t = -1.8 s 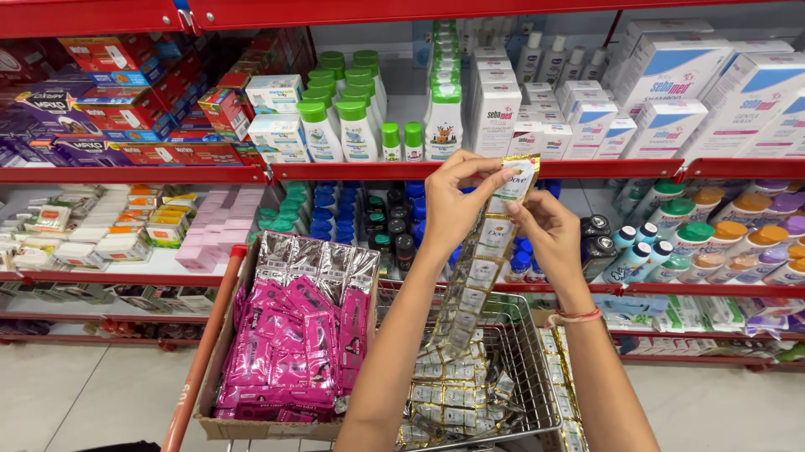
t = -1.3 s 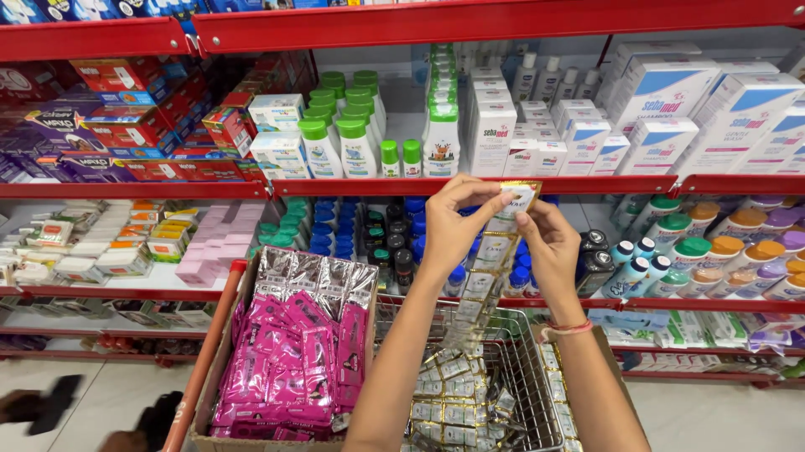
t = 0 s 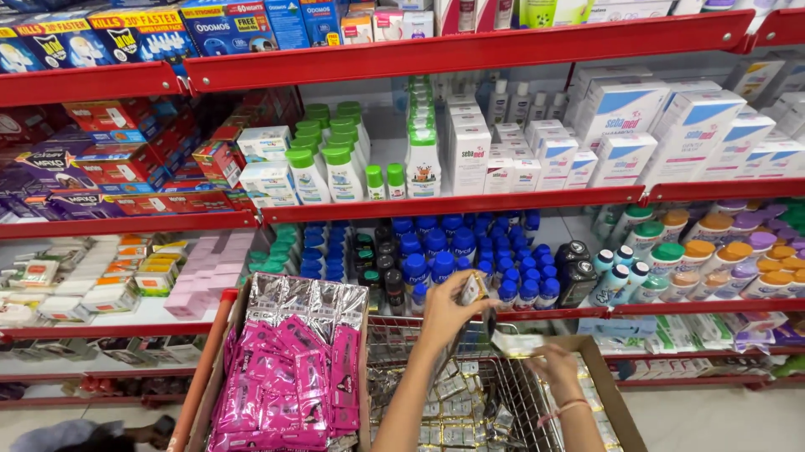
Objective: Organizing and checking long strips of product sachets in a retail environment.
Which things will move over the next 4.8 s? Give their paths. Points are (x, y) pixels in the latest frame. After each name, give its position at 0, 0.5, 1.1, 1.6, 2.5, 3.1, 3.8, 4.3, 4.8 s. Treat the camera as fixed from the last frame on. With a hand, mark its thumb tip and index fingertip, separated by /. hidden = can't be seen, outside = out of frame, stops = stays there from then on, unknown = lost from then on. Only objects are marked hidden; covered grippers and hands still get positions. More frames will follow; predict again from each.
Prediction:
white and gold Dove sachet strip: (488, 321) (511, 334) (545, 356) (555, 402) (514, 451) (519, 448) (561, 431) stops
white and gold Dove sachet strip: hidden hidden hidden hidden hidden hidden (453, 398) (448, 416) (470, 409)
left hand: (492, 303)/(474, 275) (531, 311)/(523, 278) (511, 285)/(536, 285) (543, 338)/(539, 340) (532, 385)/(521, 379) (529, 405)/(523, 392) (431, 410)/(435, 398) (428, 446)/(431, 422) (460, 406)/(459, 412)
right hand: (538, 347)/(538, 344) (485, 337)/(493, 320) (569, 420)/(592, 392) (602, 439)/(608, 409) outside/(554, 442) outside/(554, 445) (481, 389)/(479, 378) (471, 408)/(465, 397) (492, 388)/(492, 383)

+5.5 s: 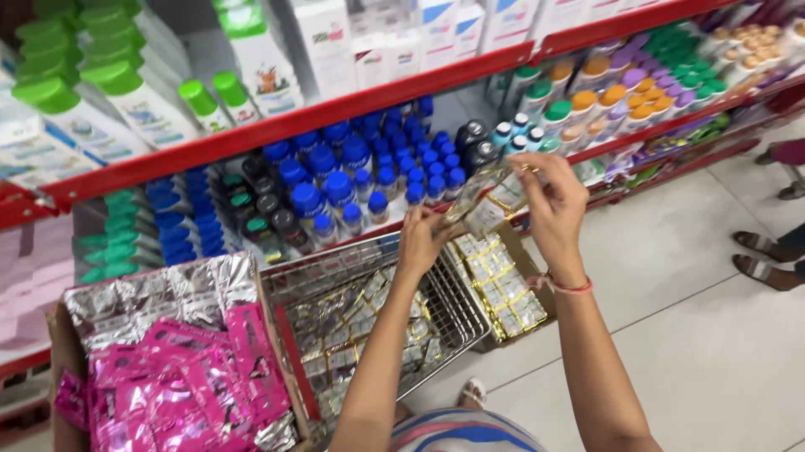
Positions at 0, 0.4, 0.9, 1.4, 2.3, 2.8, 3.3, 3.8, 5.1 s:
white and gold Dove sachet strip: (468, 203) (489, 195) (548, 208) (561, 231) (658, 200) (769, 193) (767, 178) (729, 188) (631, 206)
left hand: (451, 228)/(443, 218) (460, 184)/(464, 176) (600, 152)/(624, 130) (578, 163)/(597, 143) (623, 241)/(618, 212) (714, 215)/(704, 192) (749, 143)/(752, 155) (738, 219)/(721, 150) (625, 212)/(615, 186)
right hand: (513, 172)/(509, 162) (631, 166)/(627, 165) (577, 197)/(572, 174) (613, 171)/(610, 148) outside outside outside outside (724, 250)/(724, 247)

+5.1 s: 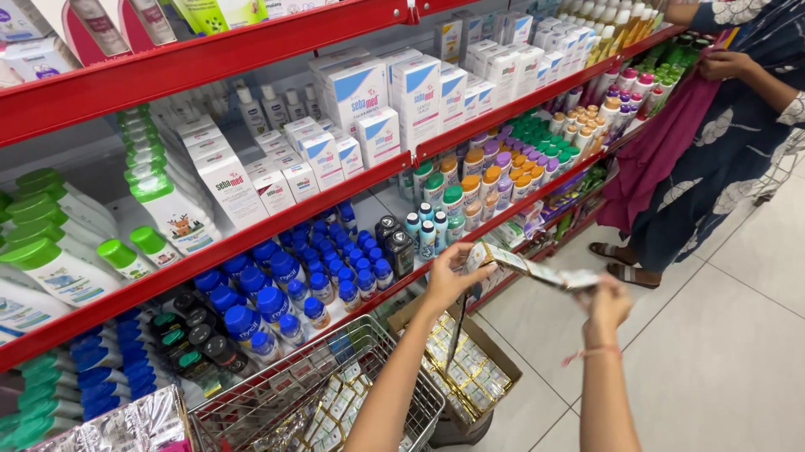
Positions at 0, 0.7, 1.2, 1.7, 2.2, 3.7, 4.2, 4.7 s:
white and gold Dove sachet strip: (509, 261) (492, 269) (495, 279) (495, 302) (494, 276) (419, 366) (419, 370) (412, 380)
left hand: (491, 269)/(480, 250) (500, 285)/(494, 255) (470, 295)/(466, 269) (508, 281)/(508, 253) (488, 240)/(477, 220) (408, 346)/(383, 332) (397, 351)/(401, 331) (408, 362)/(404, 358)
right hand: (600, 278)/(599, 276) (506, 276)/(505, 253) (520, 288)/(526, 270) (478, 309)/(484, 279) (485, 299)/(512, 257) (430, 399)/(437, 371) (432, 410)/(430, 383) (441, 424)/(431, 415)

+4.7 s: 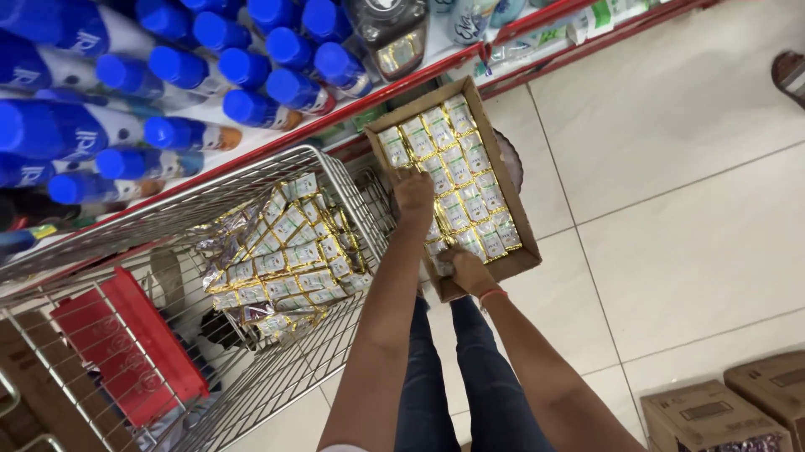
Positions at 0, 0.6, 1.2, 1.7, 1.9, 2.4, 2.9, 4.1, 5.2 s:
white and gold Dove sachet strip: (423, 211) (415, 213) (407, 207) (392, 201) (392, 193) (383, 204) (364, 215) stops
left hand: (422, 186)/(418, 175) (402, 221)/(416, 207) (404, 261)/(419, 252) (427, 270)/(421, 260) (430, 274)/(414, 249) (434, 268)/(434, 262) (313, 280)/(311, 268) (313, 295)/(294, 254) (314, 286)/(288, 259)
right hand: (450, 271)/(440, 257) (454, 264)/(449, 261) (452, 262)/(456, 260) (430, 270)/(437, 266) (431, 272)/(439, 267) (451, 250)/(445, 245) (311, 265)/(305, 259) (353, 233)/(355, 218) (329, 241)/(317, 214)

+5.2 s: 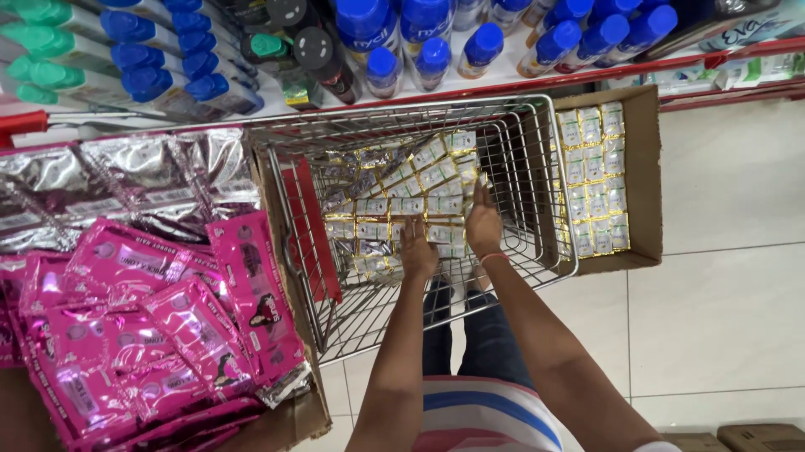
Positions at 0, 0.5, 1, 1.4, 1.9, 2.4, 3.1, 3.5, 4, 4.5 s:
wide sheet of white and gold Dove sachets: (409, 207) (413, 205) (414, 211) (455, 217) (496, 233) (516, 256) (533, 227) (550, 242) (488, 331) (496, 277)
left hand: (433, 246)/(417, 212) (434, 241)/(423, 217) (423, 233)/(416, 213) (434, 185)/(425, 156) (486, 184)/(468, 127) (505, 198)/(474, 149) (435, 198)/(449, 178) (476, 233)/(465, 213) (456, 243)/(427, 194) (447, 151)/(403, 87)
right hand: (478, 209)/(480, 179) (449, 199)/(471, 189) (459, 186)/(462, 180) (492, 199)/(491, 192) (583, 136)/(566, 143) (748, 19)/(716, 39) outside outside (656, 55)/(618, 61) (667, 238)/(564, 128)

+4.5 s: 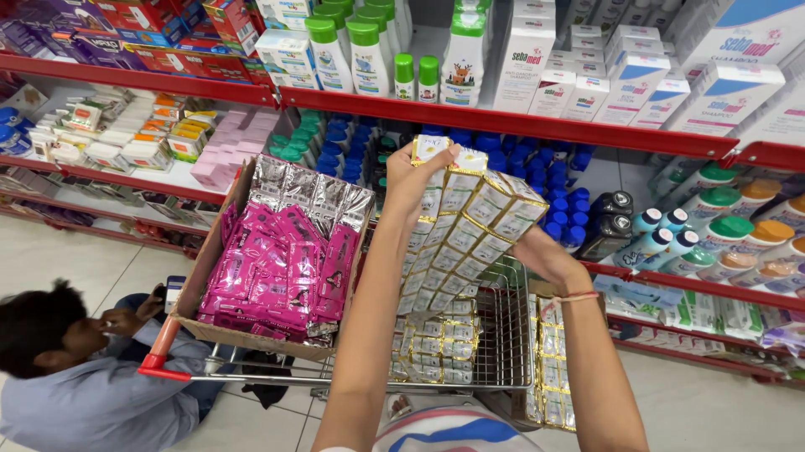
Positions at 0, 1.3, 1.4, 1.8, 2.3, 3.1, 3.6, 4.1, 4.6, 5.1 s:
wide sheet of white and gold Dove sachets: (463, 232) (530, 183) (529, 184) (515, 208) (499, 210) (506, 189) (504, 210) (527, 211) (532, 234) (525, 225)
left hand: (456, 152)/(452, 146) (531, 100)/(529, 89) (530, 100)/(530, 89) (475, 129)/(485, 127) (495, 149)/(494, 134) (490, 120)/(453, 102) (511, 142)/(495, 103) (540, 143)/(511, 108) (559, 139)/(554, 117) (551, 135)/(539, 120)
right hand: (516, 220)/(499, 202) (610, 121)/(603, 92) (632, 149)/(608, 107) (585, 140)/(567, 128) (553, 174)/(548, 161) (575, 119)/(592, 107) (565, 117)/(582, 113) (602, 119)/(592, 112) (583, 131)/(596, 114) (568, 142)/(567, 137)

